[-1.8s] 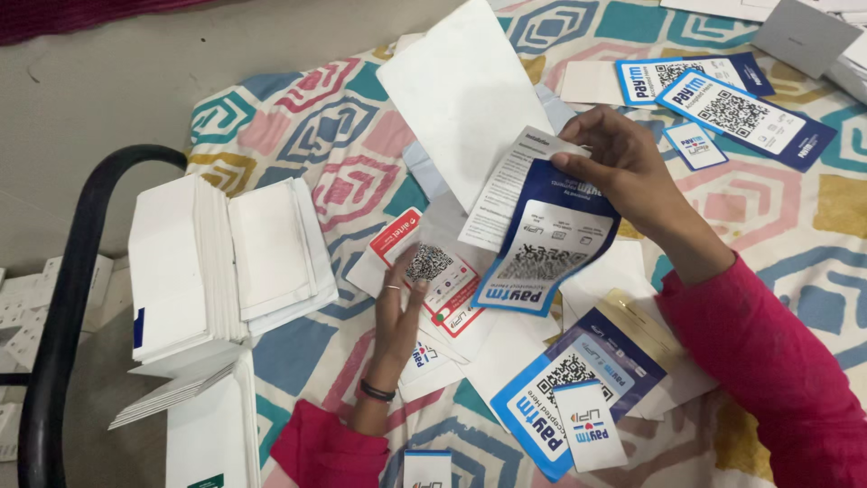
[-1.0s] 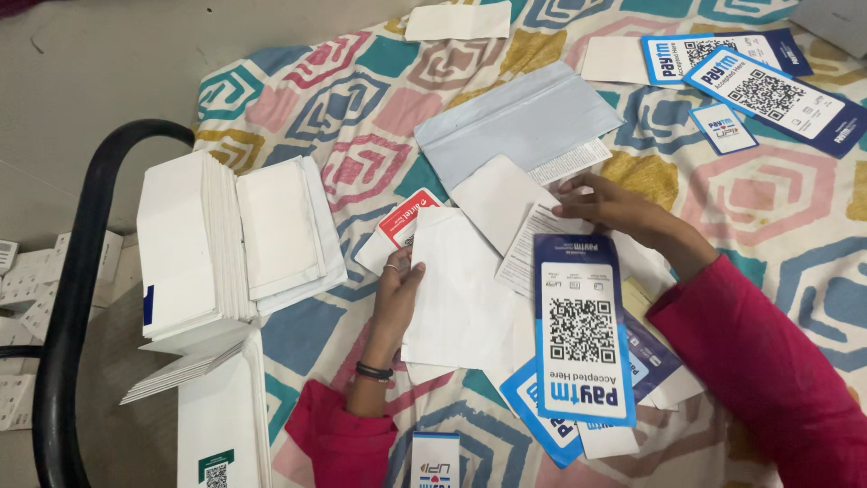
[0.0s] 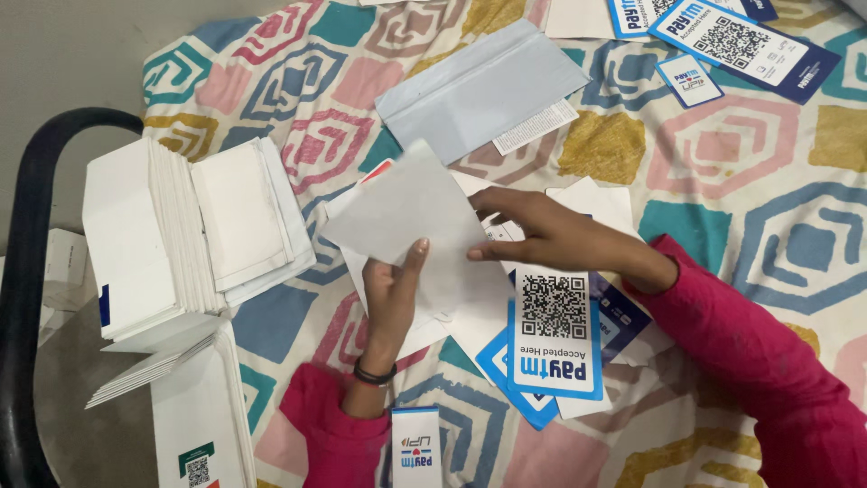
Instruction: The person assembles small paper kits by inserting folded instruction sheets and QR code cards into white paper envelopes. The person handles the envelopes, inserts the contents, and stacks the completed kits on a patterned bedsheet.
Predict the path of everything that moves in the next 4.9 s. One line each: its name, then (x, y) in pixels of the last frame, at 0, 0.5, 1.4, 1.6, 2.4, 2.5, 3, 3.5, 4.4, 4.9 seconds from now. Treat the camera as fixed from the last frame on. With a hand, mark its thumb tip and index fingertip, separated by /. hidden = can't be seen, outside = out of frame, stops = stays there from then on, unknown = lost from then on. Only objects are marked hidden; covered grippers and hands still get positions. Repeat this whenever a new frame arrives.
Paytm QR card with navy end: (553, 309) (551, 291) (556, 136) (612, 93) (491, 240) (516, 240) (475, 288) (425, 249) (316, 178) (249, 207)
white-backed card: (417, 224) (428, 230) (359, 225) stops
Paytm QR card with yellow strip: (612, 323) (612, 323) (561, 333) (526, 310) (464, 283) (458, 277) (523, 321) (416, 206) (321, 183) hidden
small Paytm UPI sticker: (583, 404) (583, 404) (538, 343) (513, 319) (476, 402) stops
left hand: (425, 246)/(413, 236) (431, 251)/(399, 211) (528, 322)/(524, 283) (503, 310)/(501, 289) (420, 250)/(431, 232) (418, 249)/(429, 232) (450, 260)/(458, 246) (408, 263)/(388, 237) (301, 247)/(231, 242) (295, 268)/(231, 260)
right hand: (476, 259)/(464, 216) (547, 238)/(526, 197) (626, 90)/(629, 82) (641, 84)/(656, 85) (496, 191)/(513, 206) (511, 201)/(528, 207) (516, 217)/(488, 213) (474, 269)/(473, 209) (374, 201)/(368, 163) (288, 223)/(295, 187)

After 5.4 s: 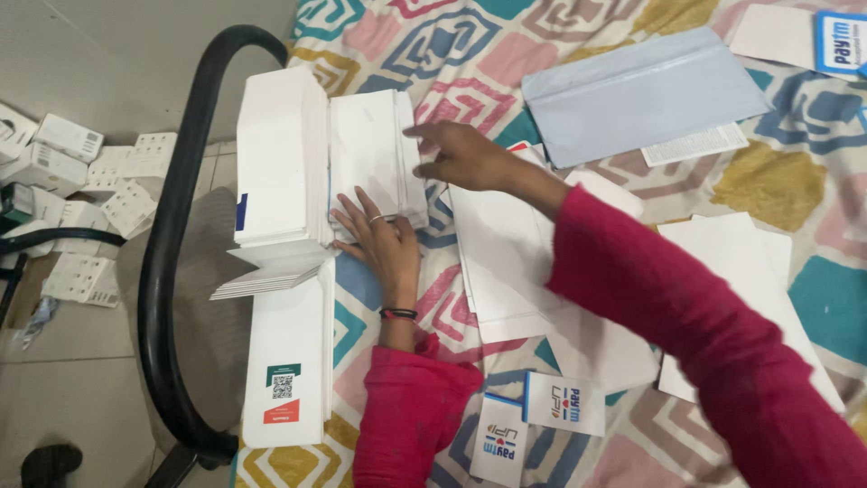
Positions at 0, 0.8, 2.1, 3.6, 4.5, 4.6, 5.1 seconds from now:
white-backed card: (504, 251) (607, 249) (537, 252) (506, 252) (547, 262) (549, 258) (540, 219)
red Airtel QR card: (520, 148) (520, 148) hidden (567, 153) hidden hidden hidden
white installation QR card: (604, 251) (579, 254) (725, 177) stops
printed leaflet with white back: hidden (531, 191) (559, 211) (681, 162) (672, 170) stops
left hand: (401, 221)/(359, 190) (545, 260)/(538, 206) (526, 236)/(450, 186) (466, 225)/(435, 186) (500, 239)/(465, 195) (500, 235)/(469, 190) (514, 236)/(488, 209)
right hand: (424, 173)/(415, 133) (612, 251)/(620, 217) (578, 221)/(575, 166) (616, 177)/(622, 176) (570, 238)/(570, 223) (576, 227)/(582, 196) (539, 243)/(577, 182)

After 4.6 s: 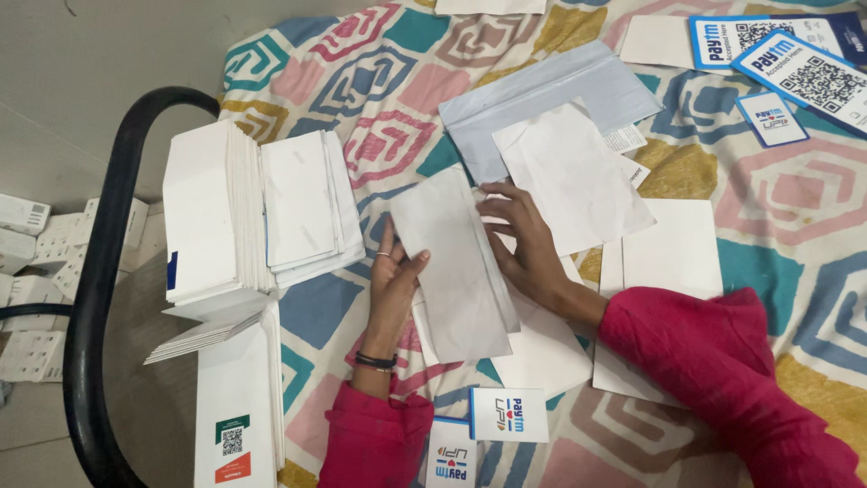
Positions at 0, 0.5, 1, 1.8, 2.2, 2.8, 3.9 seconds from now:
white-backed card: (450, 268) (438, 233) (362, 169) (294, 199) (286, 194) stops
white-backed card: hidden (434, 225) (434, 225) (434, 225) (434, 225) (469, 254) (440, 243)
left hand: (425, 252)/(395, 213) (436, 251)/(410, 229) (368, 236)/(306, 222) (333, 253)/(313, 234) (333, 250)/(312, 228) (462, 276)/(455, 241) (419, 239)/(405, 225)
right hand: (487, 235)/(485, 206) (456, 254)/(482, 194) (421, 200)/(416, 174) (328, 204)/(327, 166) (333, 183)/(325, 151) (521, 291)/(533, 240) (612, 281)/(582, 231)

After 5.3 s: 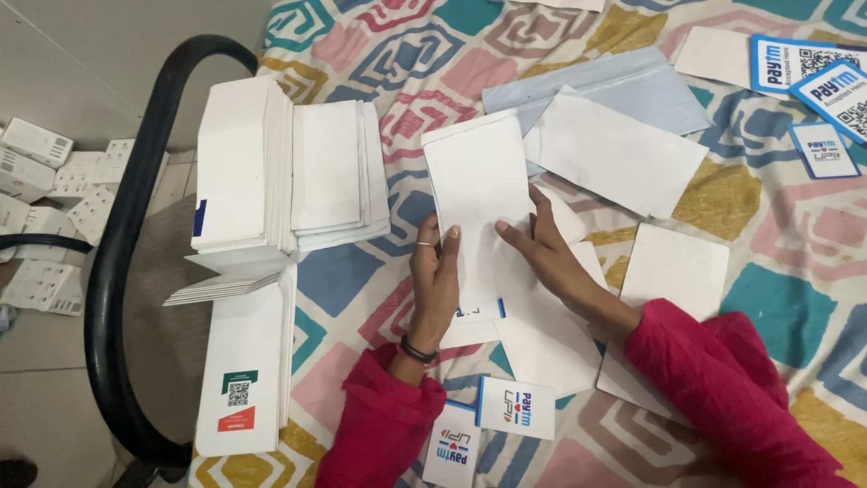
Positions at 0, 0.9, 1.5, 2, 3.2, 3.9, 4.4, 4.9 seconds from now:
printed leaflet with white back: (615, 152) (615, 152) (584, 6) (571, 33) stops
white-backed card: (480, 210) (358, 149) (328, 160) stops
white-backed card with rounded corners: (667, 291) (667, 291) (667, 291) (667, 291) (450, 227) (448, 229) (481, 273) (507, 221)
white-backed card with red front: hidden hidden hidden hidden (549, 305) (589, 270) (498, 231) (512, 207)
left hand: (456, 229)/(453, 210) (373, 211)/(311, 197) (362, 223)/(339, 201) (377, 223)/(347, 202) (432, 225)/(437, 206) (429, 227)/(434, 207) (449, 224)/(455, 208) (470, 246)/(466, 214)
right hand: (500, 227)/(521, 188) (404, 169)/(409, 157) (357, 186)/(375, 162) (538, 151)/(545, 119) (572, 388)/(522, 291) (623, 279)/(604, 253) (533, 279)/(528, 223) (534, 272)/(561, 198)

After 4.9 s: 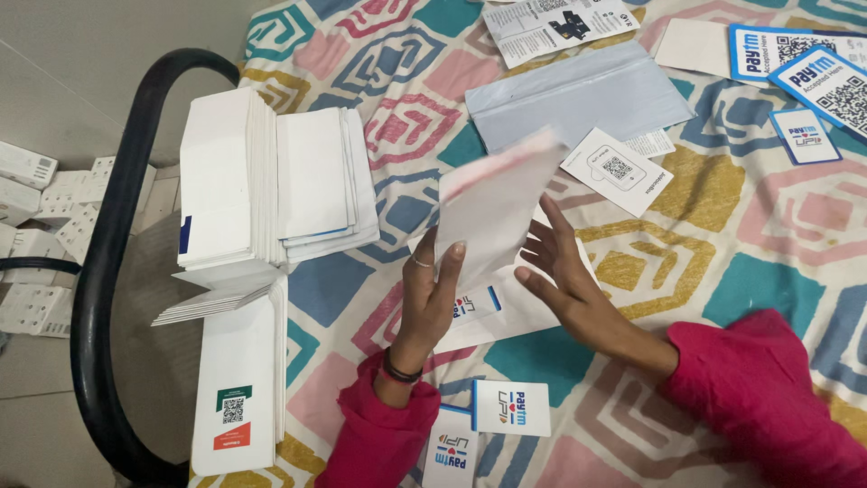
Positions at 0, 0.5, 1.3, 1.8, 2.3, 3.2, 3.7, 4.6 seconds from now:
small Paytm UPI sticker: (511, 408) (511, 408) (511, 408) (511, 408) (508, 380) (625, 299) (634, 281) (634, 281)
small Paytm UPI sticker: (452, 449) (452, 449) (452, 449) (452, 449) (440, 434) (561, 313) stops
white-backed card with rounded corners: (490, 224) (454, 226) (292, 173) hidden hidden hidden hidden hidden
white-backed card with red front: (494, 210) (462, 212) (312, 165) stops
Paytm QR card with yellow strip: (542, 298) (542, 298) (542, 298) (542, 298) (542, 298) (548, 266) (539, 269) (532, 220)
white-backed card: hidden (529, 229) (529, 229) (529, 229) (529, 229) (490, 250) (465, 228) (466, 213)
left hand: (456, 251)/(451, 218) (439, 243)/(424, 218) (355, 228)/(316, 203) (369, 230)/(326, 207) (371, 235)/(328, 205) (477, 281)/(456, 229) (421, 252)/(424, 222) (440, 254)/(460, 226)
right hand: (520, 273)/(544, 198) (501, 268)/(511, 208) (351, 182)/(357, 156) (368, 180)/(375, 156) outside/(413, 459) (572, 262)/(577, 218) (562, 262)/(576, 210) (558, 318)/(569, 311)

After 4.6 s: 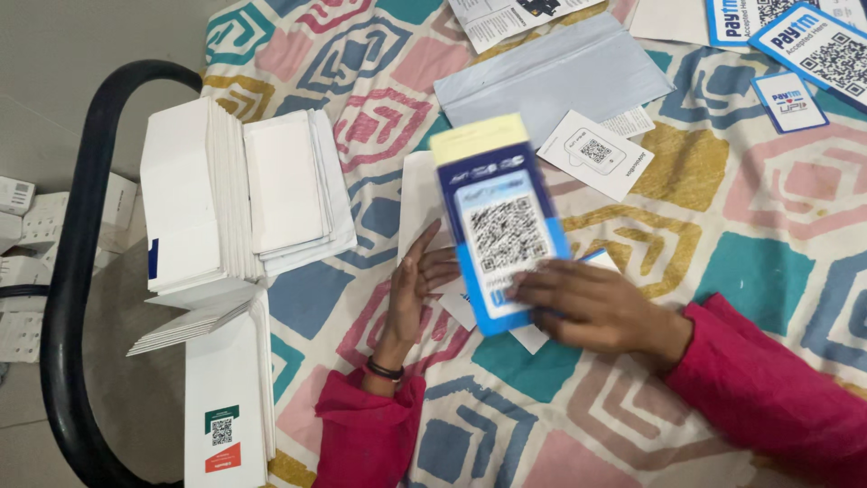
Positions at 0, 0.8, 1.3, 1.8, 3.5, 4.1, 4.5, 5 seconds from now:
Paytm QR card with yellow strip: (501, 225) (229, 206) (272, 195) (448, 190) stops
thin white paper sheet: hidden hidden hidden hidden hidden (609, 187) (552, 196) (520, 186)
left hand: (417, 259)/(437, 226) (306, 176)/(289, 134) (329, 177)/(308, 156) (332, 173)/(307, 145) (626, 246)/(615, 190) (629, 246)/(612, 202) (553, 241)/(544, 207) (513, 220)/(503, 202)
right hand: (540, 319)/(550, 313) (503, 352)/(486, 324) stops

